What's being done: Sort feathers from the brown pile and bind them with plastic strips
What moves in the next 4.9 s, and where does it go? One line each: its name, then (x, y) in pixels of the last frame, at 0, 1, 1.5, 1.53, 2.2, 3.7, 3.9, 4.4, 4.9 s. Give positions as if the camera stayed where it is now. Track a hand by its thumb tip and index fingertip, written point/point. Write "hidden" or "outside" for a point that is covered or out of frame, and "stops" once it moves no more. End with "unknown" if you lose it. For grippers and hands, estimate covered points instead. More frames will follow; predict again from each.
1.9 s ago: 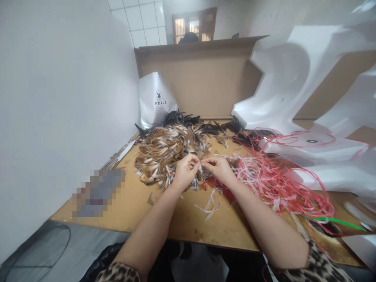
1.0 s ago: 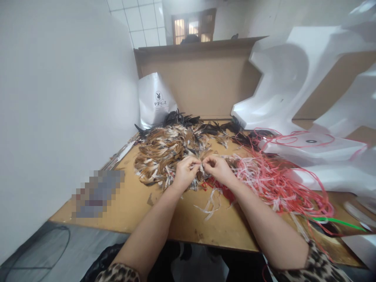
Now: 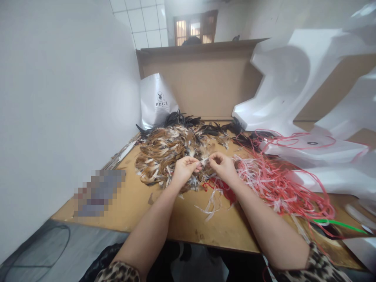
left hand: (200, 162)/(199, 163) (204, 166)/(203, 164) (203, 165)/(202, 165) (202, 165)/(202, 165) (202, 165)/(203, 165) (219, 177)/(226, 178) (218, 178)/(223, 179) (217, 178)/(221, 180) (217, 183)/(219, 184)
right hand: (210, 161)/(209, 161) (204, 162)/(205, 163) (204, 162)/(204, 164) (204, 162)/(204, 163) (204, 162)/(206, 165) (205, 164)/(203, 163) (203, 167)/(202, 164) stops

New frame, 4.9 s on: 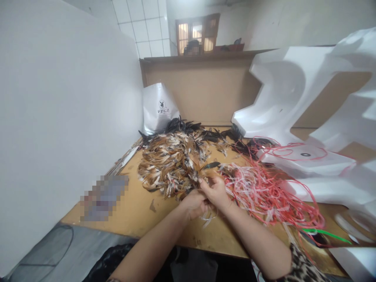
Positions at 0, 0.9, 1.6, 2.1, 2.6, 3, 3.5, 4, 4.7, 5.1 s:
small bunch of brown and white feathers: (205, 175) (208, 173) (208, 172) (208, 167) (210, 165) (228, 145) hidden hidden (221, 151) (221, 151)
left hand: (214, 192)/(216, 193) (216, 192)/(219, 192) (217, 192)/(218, 193) (217, 189)/(216, 185) (218, 189)/(221, 192) (184, 161)/(183, 160) (180, 163)/(179, 161) (179, 163)/(179, 160) (184, 165)/(184, 163) (186, 165)/(186, 164)
right hand: (200, 179)/(199, 175) (204, 176)/(203, 175) (205, 175)/(205, 173) (206, 174)/(206, 175) (208, 171)/(208, 172) (232, 147)/(232, 149) unknown

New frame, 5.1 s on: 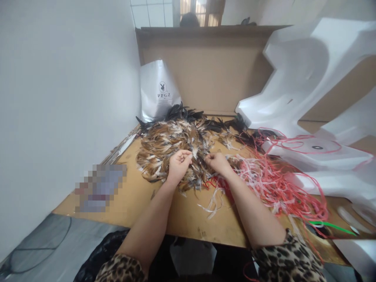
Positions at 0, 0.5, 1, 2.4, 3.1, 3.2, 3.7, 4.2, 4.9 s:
left hand: (192, 155)/(192, 155) (199, 161)/(200, 158) (199, 163)/(197, 158) (199, 163)/(200, 162) (197, 160)/(196, 161) (197, 160)/(196, 161) (197, 160)/(195, 161) (197, 160)/(194, 160) (201, 163)/(199, 164)

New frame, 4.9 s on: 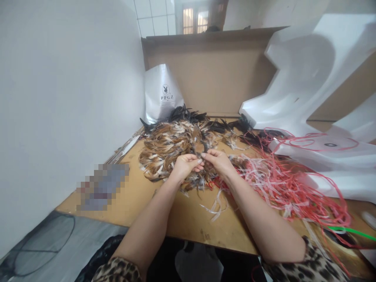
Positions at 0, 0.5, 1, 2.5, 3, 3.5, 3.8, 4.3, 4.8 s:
left hand: (203, 160)/(201, 161) (195, 153)/(194, 156) (197, 155)/(195, 157) (203, 160)/(203, 162) (197, 155)/(197, 157) (196, 155)/(196, 157) (196, 155)/(197, 157) (198, 158)/(199, 158) (201, 163)/(204, 161)
right hand: (204, 153)/(207, 158) (213, 160)/(215, 163) (211, 158)/(213, 160) (201, 156)/(204, 158) (209, 167)/(210, 169) (210, 159)/(210, 161) (207, 167)/(208, 168) (213, 151)/(213, 152) (206, 152)/(206, 152)

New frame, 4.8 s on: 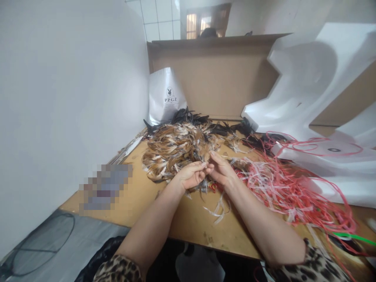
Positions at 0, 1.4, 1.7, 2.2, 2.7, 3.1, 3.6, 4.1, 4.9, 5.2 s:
fan-shaped bunch of brown feathers: (203, 154) (201, 150) (196, 149) (198, 149) (203, 155) (199, 149) (202, 152) stops
left hand: (205, 165)/(208, 163) (204, 160)/(204, 163) (198, 155)/(198, 158) (199, 156)/(198, 158) (204, 166)/(206, 165) (201, 160)/(203, 161) (202, 160)/(204, 160) (204, 162)/(205, 163) (201, 158)/(200, 160) (202, 159)/(201, 161)
right hand: (210, 154)/(210, 155) (206, 157)/(206, 159) (205, 177)/(211, 179) (212, 161)/(212, 163) (209, 159)/(209, 162) (212, 153)/(209, 160) (210, 156)/(210, 158) (205, 158)/(206, 159) (207, 157)/(207, 159) (209, 153)/(208, 154)

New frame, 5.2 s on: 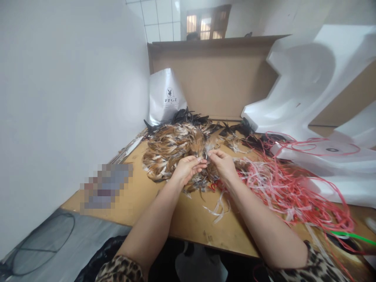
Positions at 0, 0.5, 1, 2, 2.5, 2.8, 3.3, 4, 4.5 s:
left hand: (201, 159)/(201, 161) (202, 160)/(200, 161) (203, 162)/(203, 162) (206, 161)/(205, 164) (196, 153)/(197, 156) (198, 154)/(198, 156) (201, 158)/(199, 160) (203, 156)/(203, 159) (205, 159)/(206, 162)
right hand: (209, 153)/(208, 154) (206, 156)/(205, 157) (207, 158)/(208, 159) (206, 158)/(207, 159) (212, 168)/(212, 170) (211, 169)/(211, 171) (220, 150)/(220, 152) (208, 154)/(208, 156) (207, 154)/(209, 158)

